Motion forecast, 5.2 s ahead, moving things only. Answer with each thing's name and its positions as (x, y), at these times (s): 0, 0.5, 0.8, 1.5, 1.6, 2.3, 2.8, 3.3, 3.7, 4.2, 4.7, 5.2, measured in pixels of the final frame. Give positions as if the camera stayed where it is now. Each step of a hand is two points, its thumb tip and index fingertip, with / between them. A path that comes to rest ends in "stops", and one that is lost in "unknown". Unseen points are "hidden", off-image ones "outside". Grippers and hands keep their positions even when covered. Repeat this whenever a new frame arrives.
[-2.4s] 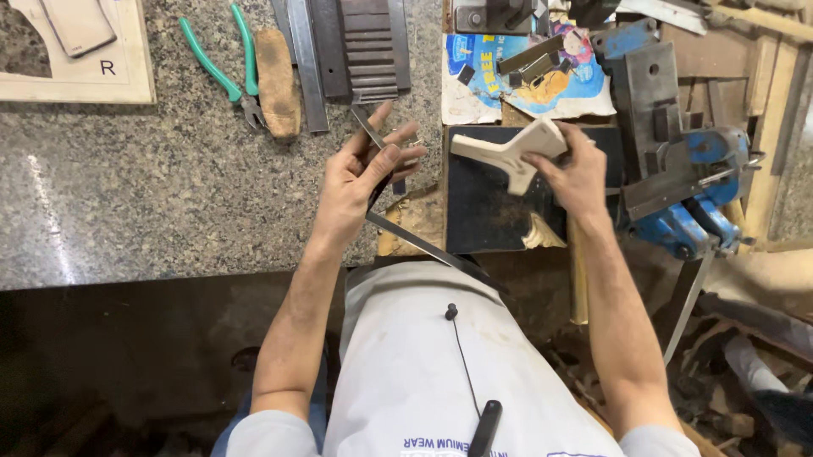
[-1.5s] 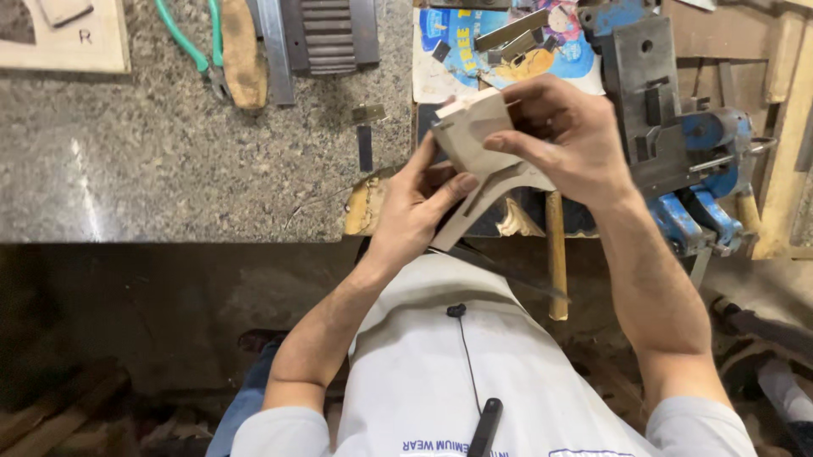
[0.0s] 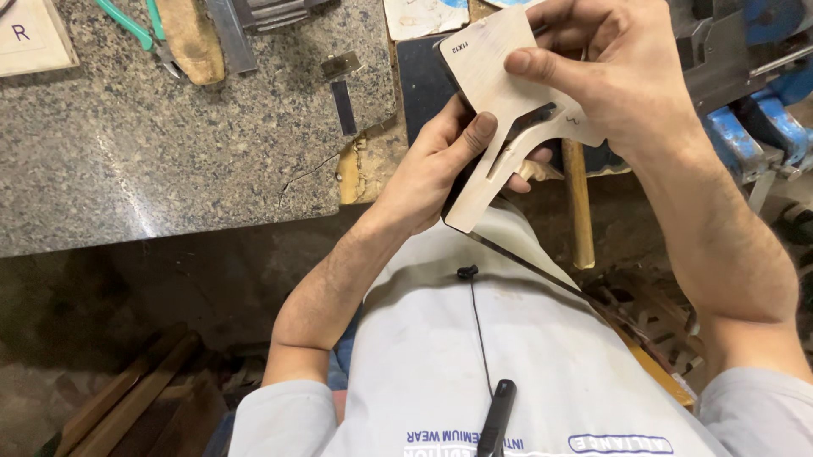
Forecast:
Y-shaped plywood template: (514, 112) (515, 115) (502, 111) (541, 33) stops
bent steel strip: (473, 236) (472, 237) (444, 198) (436, 165) (460, 165) (573, 222) outside outside outside outside hidden hidden
long steel bender lever: (762, 190) (762, 190) (762, 190) (762, 190) (762, 190) (762, 190) (713, 237) (687, 288) (659, 274) (670, 285) (642, 262) (654, 262)
left hand: (483, 116)/(511, 92) (484, 120)/(509, 102) (471, 107)/(489, 102) (435, 98)/(443, 84) (459, 106)/(461, 111) (561, 231)/(587, 210) (764, 20)/outside outside outside outside outside outside
right hand: (515, 60)/(517, 29) (510, 65)/(515, 33) (515, 64)/(519, 40) (461, 192)/(480, 139) (484, 193)/(494, 160) (629, 212)/(615, 187) (677, 289)/(685, 304) (710, 346)/(720, 354) (666, 331)/(676, 333) (677, 335)/(686, 337) (653, 317)/(660, 320) (670, 319)/(678, 323)

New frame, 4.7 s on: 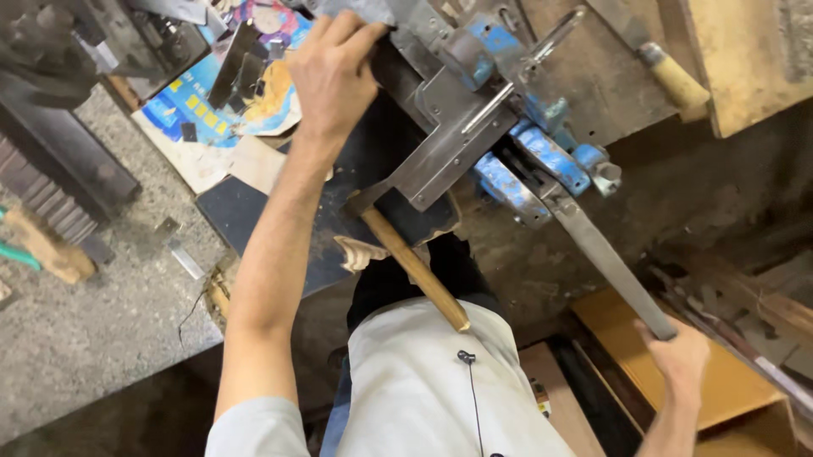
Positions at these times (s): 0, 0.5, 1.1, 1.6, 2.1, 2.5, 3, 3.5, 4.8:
bent steel strip: hidden hidden (303, 280) (144, 217) (516, 314) (638, 244) (635, 236) (637, 239) (625, 279)
wooden-handled hammer: (406, 258) (406, 258) (406, 258) (417, 236) (577, 377) (633, 391) (640, 342) (650, 324) (610, 346)
long steel bender lever: (610, 264) (613, 266) (657, 283) stops
left hand: (368, 48)/(380, 29) (342, 55)/(364, 40) (267, 288)/(275, 286) (175, 263)/(163, 236) (476, 324)/(488, 325) (609, 243)/(612, 237) (598, 233)/(608, 228) (596, 234)/(607, 232) (583, 290)/(599, 282)
right hand: (641, 325)/(657, 323) (644, 333)/(663, 332) (392, 266)/(375, 260) (417, 266)/(419, 230) (550, 387)/(551, 385) (615, 395)/(610, 393) (623, 352)/(677, 348) (627, 334)/(678, 328) (590, 361)/(628, 340)

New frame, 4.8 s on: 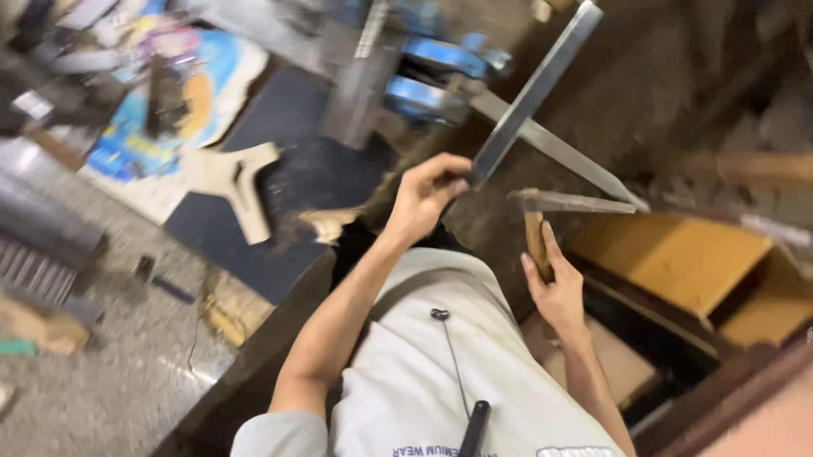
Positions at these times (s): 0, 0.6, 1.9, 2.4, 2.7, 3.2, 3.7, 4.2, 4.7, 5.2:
Y-shaped plywood template: (232, 178) (232, 178) (225, 186) (14, 300) outside outside outside outside outside outside
bent steel strip: (489, 159) (196, 356) (46, 422) outside outside outside outside outside outside outside
wooden-handled hammer: (536, 237) (293, 231) (312, 246) stops
left hand: (466, 186)/(471, 171) (177, 359)/(178, 344) (11, 421)/outside (39, 455)/outside outside (6, 456)/outside outside outside outside outside
right hand: (523, 257)/(544, 224) (306, 248)/(284, 223) (226, 196)/(183, 174) (35, 355)/outside outside outside (14, 300)/outside (2, 333)/outside (15, 342)/outside (10, 345)/outside

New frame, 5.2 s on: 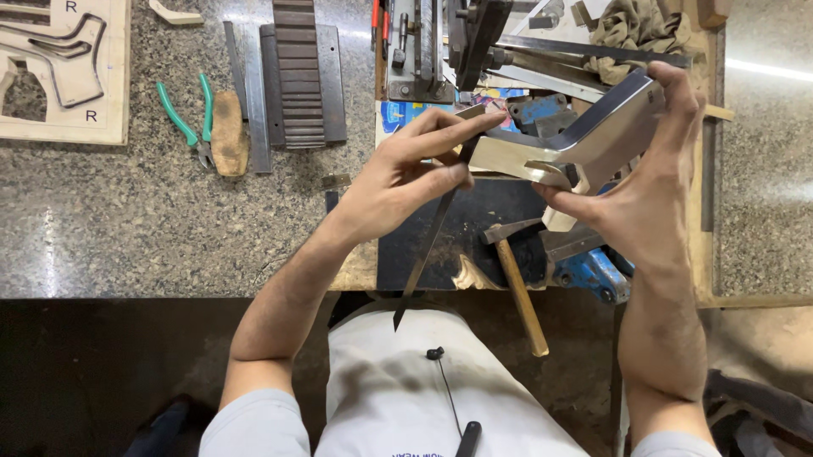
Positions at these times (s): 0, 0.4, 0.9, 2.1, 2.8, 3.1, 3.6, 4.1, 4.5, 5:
Y-shaped plywood template: (578, 152) (460, 239) (412, 271) (412, 271) (412, 271) (412, 271) (427, 256) (438, 260) (479, 212) (511, 175)
bent steel strip: (467, 150) (452, 154) (603, 188) (563, 164) (642, 168) (683, 204) (380, 173) (298, 128) (362, 157) (412, 182)
long steel bender lever: (619, 400) (619, 400) (619, 400) (617, 406) (617, 382) (632, 386) stops
left hand: (458, 176)/(494, 117) (429, 182)/(440, 152) (569, 197)/(591, 186) (542, 157)/(560, 158) (610, 163)/(632, 162) (655, 234)/(665, 221) (399, 193)/(376, 153) (299, 179)/(279, 137) (342, 204)/(337, 152) (405, 233)/(413, 176)
right hand: (533, 184)/(659, 73) (452, 260)/(482, 192) (601, 366)/(652, 350) outside (620, 427)/(638, 433) (610, 319)/(653, 289) (445, 250)/(444, 229) (421, 289)/(448, 228) (465, 247)/(505, 157) (490, 210)/(591, 92)

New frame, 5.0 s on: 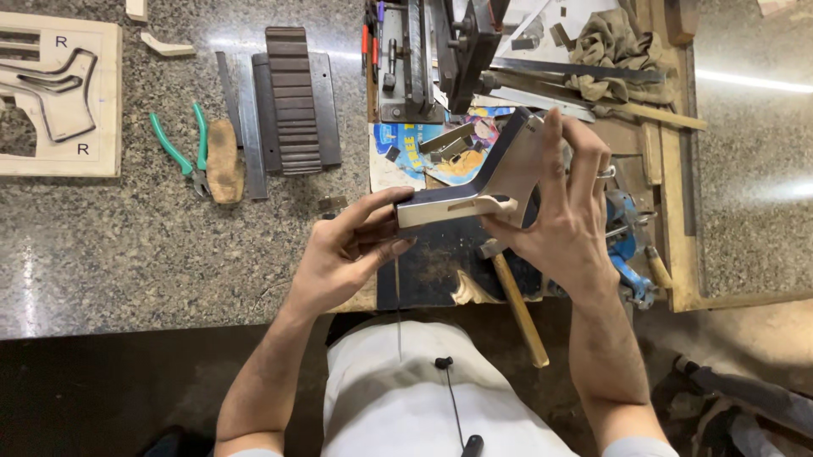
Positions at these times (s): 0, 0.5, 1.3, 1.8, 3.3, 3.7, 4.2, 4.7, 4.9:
Y-shaped plywood template: (495, 188) (500, 191) (538, 174) (545, 177) (484, 222) (477, 229) (460, 282) (436, 295) (442, 316)
bent steel strip: (406, 199) (418, 205) (446, 189) (453, 184) (491, 193) (467, 203) (372, 226) (412, 245) (420, 265)
left hand: (402, 246)/(407, 193) (418, 248)/(423, 194) (445, 215)/(458, 165) (439, 206)/(477, 165) (495, 204)/(467, 192) (471, 223)/(458, 198) (390, 250)/(366, 225) (432, 273)/(407, 242) (441, 292)/(414, 261)
right hand: (478, 221)/(560, 116) (489, 226)/(554, 116) (512, 215)/(605, 115) (523, 219)/(610, 121) (473, 230)/(507, 217) (488, 245)/(495, 235) (480, 264)/(486, 246) (456, 275)/(451, 250) (463, 295)/(457, 270)

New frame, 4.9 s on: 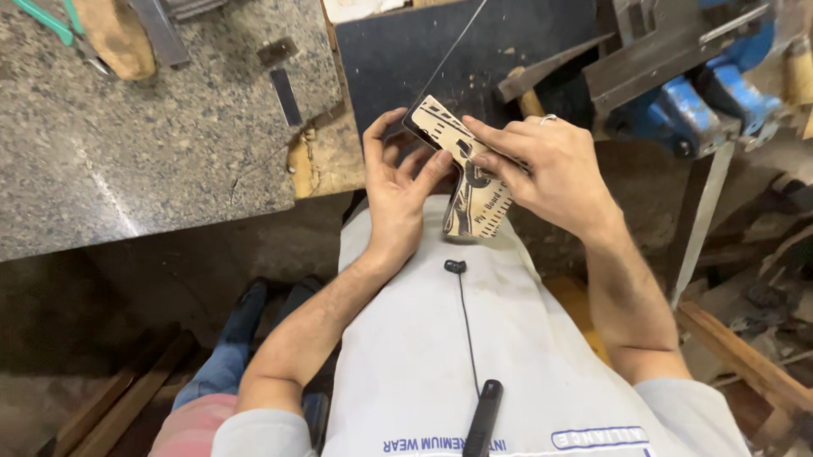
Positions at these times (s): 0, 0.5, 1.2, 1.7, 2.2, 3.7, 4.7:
Y-shaped plywood template: (467, 165) (458, 189) (439, 198) (432, 193) (429, 181) (551, 233) (443, 3)
bent steel strip: (409, 117) (414, 137) (419, 150) (418, 149) (410, 142) (345, 147) (605, 20)
left hand: (443, 156)/(401, 110) (438, 181)/(407, 144) (428, 186)/(399, 147) (425, 186)/(405, 159) (422, 179)/(402, 161) (437, 271)/(454, 265) (557, 38)/(585, 23)
right hand: (476, 158)/(466, 120) (464, 186)/(454, 148) (466, 204)/(459, 164) (441, 229)/(453, 167) (449, 193)/(454, 150) (552, 248)/(501, 222) (672, 214)/(731, 195)

